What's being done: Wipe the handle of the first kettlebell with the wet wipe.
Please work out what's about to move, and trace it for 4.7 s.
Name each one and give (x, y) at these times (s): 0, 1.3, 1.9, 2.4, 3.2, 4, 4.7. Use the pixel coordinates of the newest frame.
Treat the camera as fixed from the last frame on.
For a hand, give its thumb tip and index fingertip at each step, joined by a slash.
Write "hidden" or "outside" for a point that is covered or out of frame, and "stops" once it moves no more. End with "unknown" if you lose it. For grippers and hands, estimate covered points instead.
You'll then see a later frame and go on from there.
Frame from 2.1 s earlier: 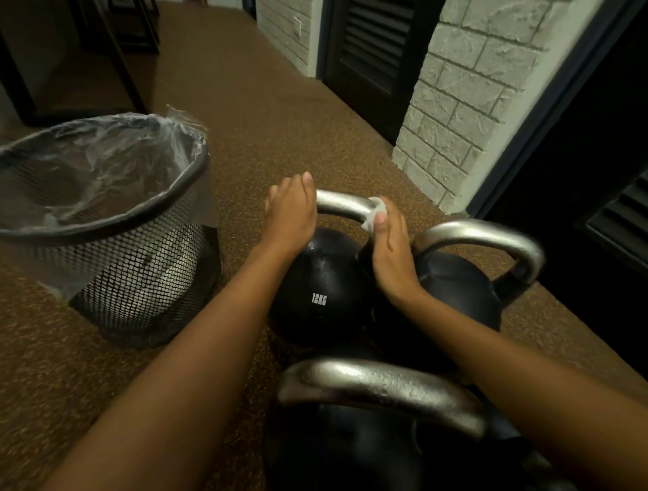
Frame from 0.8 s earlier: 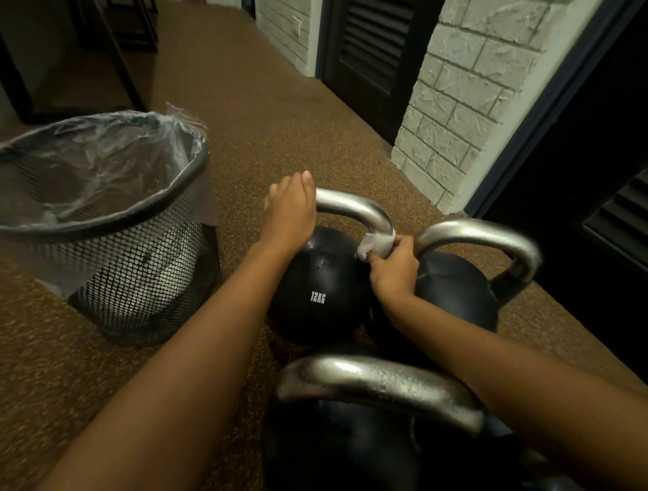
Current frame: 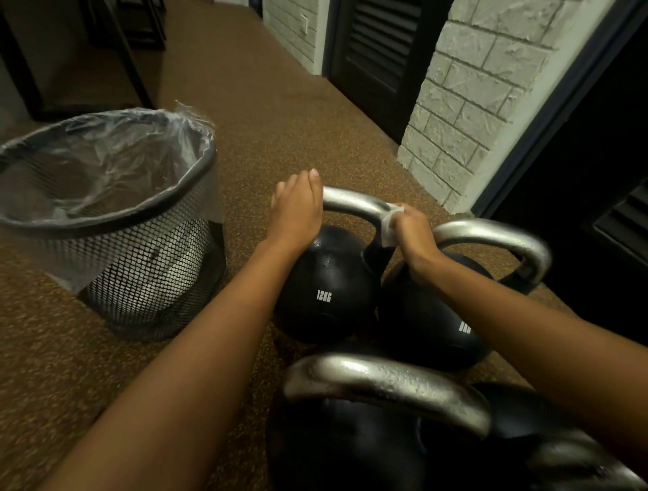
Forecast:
white wet wipe: (390, 224) (368, 227) (368, 220) (354, 193) (324, 185) (350, 201) (324, 191)
right hand: (384, 233)/(376, 212) (387, 188)/(375, 212) (381, 185)/(370, 207) (361, 187)/(357, 194) (335, 211)/(332, 199) (360, 203)/(355, 189) (330, 185)/(330, 186)

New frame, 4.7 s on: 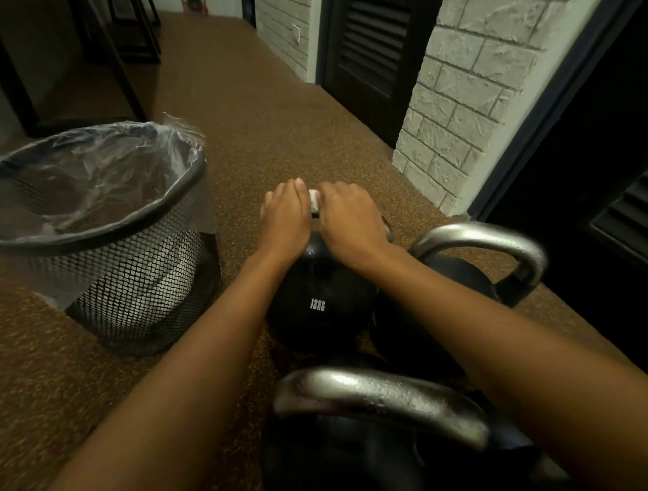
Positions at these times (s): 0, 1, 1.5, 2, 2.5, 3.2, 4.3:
white wet wipe: (314, 198) (380, 213) (362, 215) (374, 244) (346, 210) (360, 233) (347, 206)
right hand: (319, 192)/(320, 193) (389, 208)/(375, 209) (354, 226)/(369, 208) (367, 239)/(390, 231) (359, 216)/(352, 192) (356, 189)/(353, 215) (352, 210)/(348, 195)

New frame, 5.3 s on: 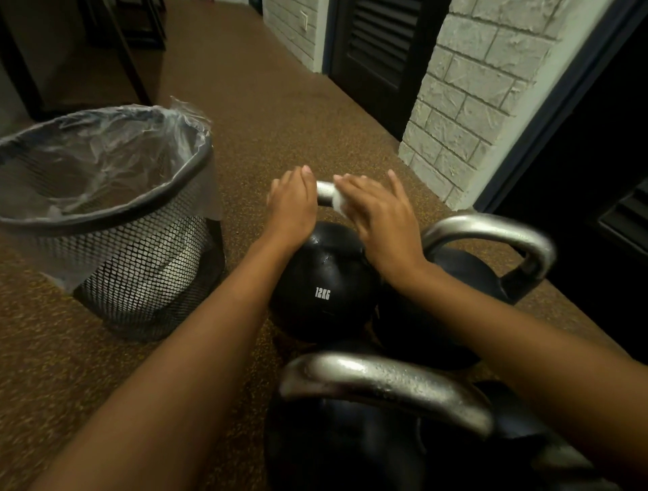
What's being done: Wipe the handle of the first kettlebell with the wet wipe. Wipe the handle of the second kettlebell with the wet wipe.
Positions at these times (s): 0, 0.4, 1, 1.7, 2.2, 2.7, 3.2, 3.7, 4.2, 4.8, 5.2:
white wet wipe: (338, 201) (350, 199) (384, 209) (448, 232) (421, 216) (428, 219) (423, 244) (430, 249) (424, 254) (438, 225) (422, 241)
left hand: (302, 165)/(312, 182) (303, 166)/(311, 182) (307, 166)/(306, 180) (467, 227)/(459, 214) (416, 217)/(401, 193) (436, 226)/(449, 225) (433, 251)/(416, 219) (447, 251)/(420, 228) (430, 264)/(404, 248) (438, 215)/(433, 207) (427, 212)/(438, 233)
right hand: (347, 201)/(339, 174) (355, 209)/(354, 181) (390, 211)/(381, 194) (466, 214)/(462, 211) (560, 222)/(539, 219) (535, 225)/(515, 228) stops

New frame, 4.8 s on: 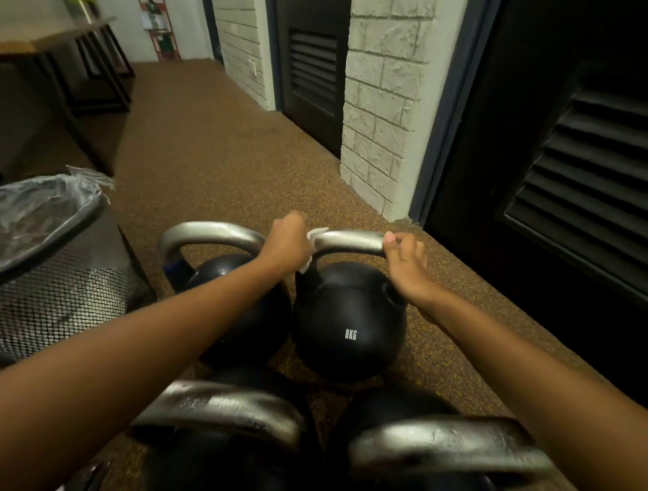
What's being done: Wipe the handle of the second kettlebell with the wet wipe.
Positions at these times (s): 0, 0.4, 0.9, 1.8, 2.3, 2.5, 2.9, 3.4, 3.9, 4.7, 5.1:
white wet wipe: (312, 244) (302, 261) (325, 258) (312, 261) (311, 257) (320, 243) (331, 243) (331, 251) (331, 258) (325, 243) (330, 242)
left hand: (306, 236)/(307, 228) (303, 234)/(313, 251) (341, 195)/(331, 234) (300, 259)/(306, 245) (317, 264)/(307, 252) (324, 252)/(331, 232) (343, 237)/(346, 218) (344, 216)/(348, 233) (359, 189)/(343, 208) (323, 232)/(332, 216) (336, 252)/(343, 216)

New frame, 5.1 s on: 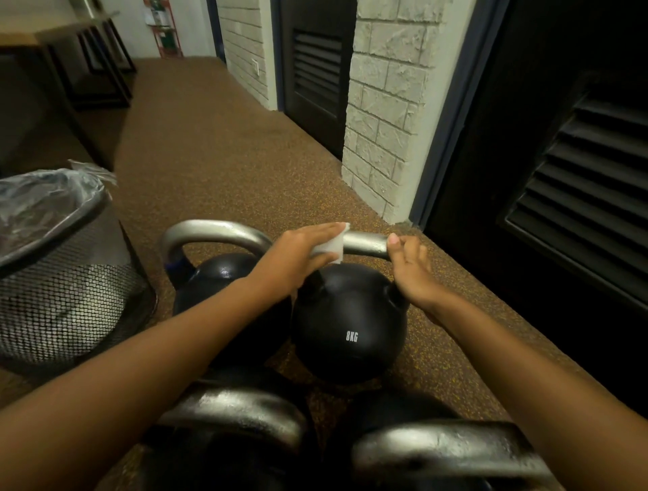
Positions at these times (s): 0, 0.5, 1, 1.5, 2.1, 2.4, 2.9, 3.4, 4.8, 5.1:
white wet wipe: (333, 244) (337, 238) (319, 249) (345, 248) (353, 242) (352, 240) (348, 229) (339, 232) (348, 242) (316, 253)
left hand: (339, 255)/(347, 218) (342, 250)/(329, 230) (332, 258)/(314, 239) (348, 239)/(346, 226) (363, 258)/(359, 231) (364, 238)/(345, 247) (345, 219)/(345, 235) (335, 222)/(338, 229) (353, 255)/(343, 225) (325, 265)/(301, 243)

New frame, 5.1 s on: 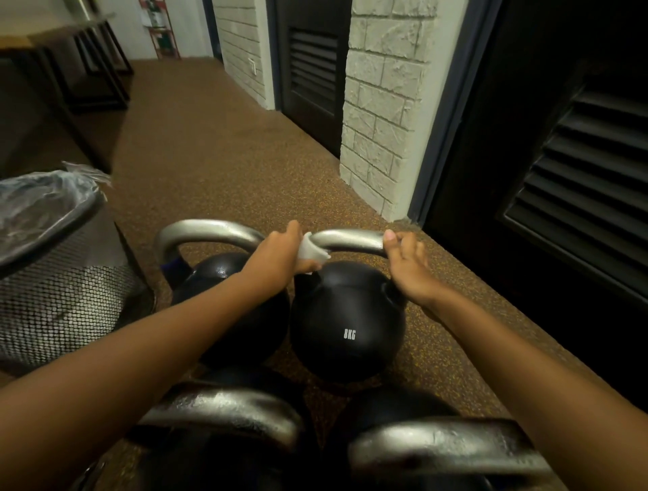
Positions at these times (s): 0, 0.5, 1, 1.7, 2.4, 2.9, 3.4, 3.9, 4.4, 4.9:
white wet wipe: (312, 251) (317, 251) (312, 246) (328, 256) (347, 254) (335, 241) (340, 240) (309, 259) (335, 241) (326, 244)
left hand: (322, 263)/(297, 241) (323, 265)/(308, 231) (324, 217)/(319, 232) (328, 218)/(326, 234) (346, 220)/(340, 223) (335, 228)/(349, 222) (338, 233)/(348, 217) (311, 265)/(303, 245) (330, 239)/(320, 217) (325, 251)/(325, 222)

